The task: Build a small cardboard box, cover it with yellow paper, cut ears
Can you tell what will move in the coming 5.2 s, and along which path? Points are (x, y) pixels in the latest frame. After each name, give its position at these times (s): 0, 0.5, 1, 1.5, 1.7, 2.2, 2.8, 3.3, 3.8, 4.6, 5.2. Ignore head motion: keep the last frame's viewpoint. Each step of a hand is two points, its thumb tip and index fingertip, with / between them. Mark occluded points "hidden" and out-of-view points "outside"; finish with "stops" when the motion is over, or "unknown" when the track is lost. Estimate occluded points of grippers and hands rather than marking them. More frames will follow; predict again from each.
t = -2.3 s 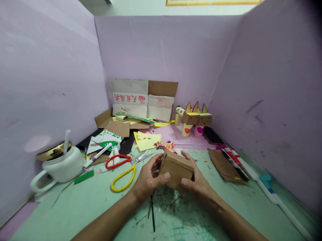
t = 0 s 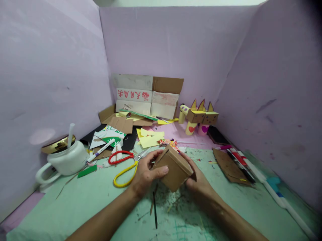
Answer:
small cardboard box: (174, 169) (173, 183) (174, 181) (168, 168) (155, 156) (157, 160) stops
floral hot glue gun: (169, 143) (169, 143) (169, 143) (169, 143) (169, 143) (173, 140) (190, 153) (184, 157) (184, 157) (183, 159) (182, 160)
left hand: (168, 169)/(166, 152) (170, 169)/(167, 156) (172, 167)/(170, 161) (167, 165)/(156, 148) (157, 155)/(144, 141) (156, 157)/(146, 144) (154, 155)/(144, 146) (153, 155)/(142, 145) (155, 156)/(143, 146) (156, 157)/(144, 146) (158, 160)/(148, 147)
right hand: (187, 179)/(181, 152) (179, 170)/(177, 156) (179, 165)/(178, 157) (192, 151)/(187, 148) (195, 147)/(195, 149) (171, 145)/(177, 149) (186, 169)/(188, 166) (186, 170)/(189, 175) (188, 169)/(184, 167) (187, 173)/(184, 168) (185, 175)/(182, 170)

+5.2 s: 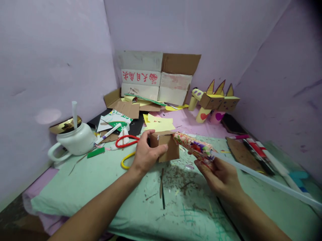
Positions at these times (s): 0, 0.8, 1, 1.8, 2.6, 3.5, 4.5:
floral hot glue gun: (197, 147) (194, 143) (193, 143) (194, 145) (193, 146) (195, 145) (202, 142)
right hand: (196, 162)/(193, 157) (197, 156)/(192, 154) (194, 157)/(191, 154) (193, 158)/(188, 154) (193, 159)/(192, 161) (194, 158)/(193, 155) (199, 153)/(197, 150)

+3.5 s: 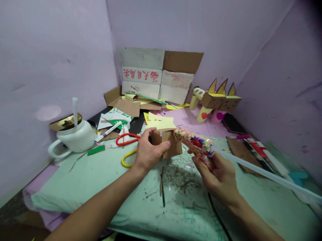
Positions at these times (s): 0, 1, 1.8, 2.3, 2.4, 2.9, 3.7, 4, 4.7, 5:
small cardboard box: (169, 144) (168, 143) (169, 144) (173, 142) (175, 144) (178, 146) (180, 146) (180, 146) (176, 147) (174, 147)
floral hot glue gun: (196, 144) (203, 141) (200, 142) (214, 130) (205, 133) (202, 140) stops
left hand: (170, 141)/(157, 129) (168, 141)/(156, 130) (169, 141)/(157, 130) (173, 148)/(163, 129) (175, 153)/(166, 131) (174, 160)/(170, 138) (169, 151)/(165, 129) (158, 138)/(159, 135) (169, 144)/(168, 140) (167, 141)/(160, 131)
right hand: (195, 157)/(193, 154) (200, 152)/(197, 149) (196, 154)/(194, 152) (211, 140)/(212, 147) (204, 138)/(206, 147) (196, 157)/(195, 143) (189, 160)/(195, 133) (188, 163)/(195, 134) (191, 154)/(186, 144) (190, 143)/(188, 148)

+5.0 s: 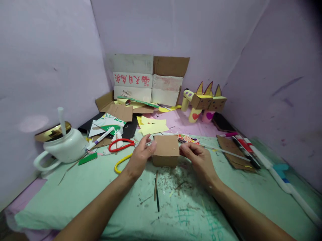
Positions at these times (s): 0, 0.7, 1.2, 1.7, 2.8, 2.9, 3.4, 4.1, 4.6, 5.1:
left hand: (158, 144)/(152, 135) (167, 168)/(159, 135) (171, 169)/(159, 136) (175, 160)/(172, 147) (158, 157)/(164, 152) (159, 157)/(163, 152) (159, 158)/(162, 154) (158, 158)/(160, 153) (148, 157)/(164, 144) (148, 155)/(159, 146)

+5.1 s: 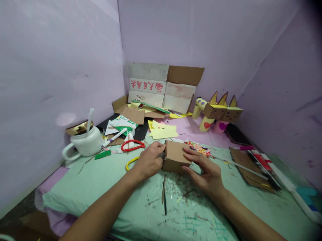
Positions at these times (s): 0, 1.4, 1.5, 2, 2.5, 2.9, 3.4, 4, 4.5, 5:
small cardboard box: (176, 157) (179, 156) (179, 155) (178, 152) (180, 152) (180, 154) (180, 154) (180, 154) (178, 156) (177, 155)
left hand: (159, 158)/(169, 151) (168, 163)/(174, 158) (168, 163)/(176, 159) (168, 166)/(178, 161) (172, 164)/(175, 155) (166, 152)/(161, 138) (166, 149)/(157, 134) (172, 163)/(163, 136) (174, 175)/(167, 136) (171, 168)/(166, 137)
right hand: (184, 167)/(184, 156) (188, 165)/(189, 161) (188, 165)/(189, 161) (190, 167)/(188, 161) (191, 168)/(189, 162) (189, 168)/(189, 161) stops

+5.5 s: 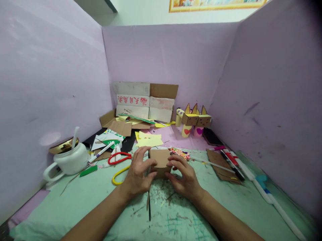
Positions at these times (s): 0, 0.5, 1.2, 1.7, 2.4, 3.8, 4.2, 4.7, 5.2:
small cardboard box: (160, 163) (161, 163) (161, 163) (160, 163) (161, 163) (161, 162) (167, 163) (161, 166) (156, 162)
left hand: (153, 172)/(157, 164) (152, 171)/(159, 169) (153, 170)/(159, 168) (153, 171)/(159, 168) (153, 171)/(159, 169) (154, 156)/(155, 153) (154, 157)/(149, 149) (139, 148)/(137, 147) (149, 155)/(146, 146)
right hand: (170, 172)/(168, 166) (170, 172)/(168, 167) (169, 172)/(168, 167) (170, 172)/(168, 167) (169, 172)/(167, 167) (176, 167)/(171, 150) (170, 169)/(176, 147) (165, 174)/(150, 146) (161, 173)/(167, 140)

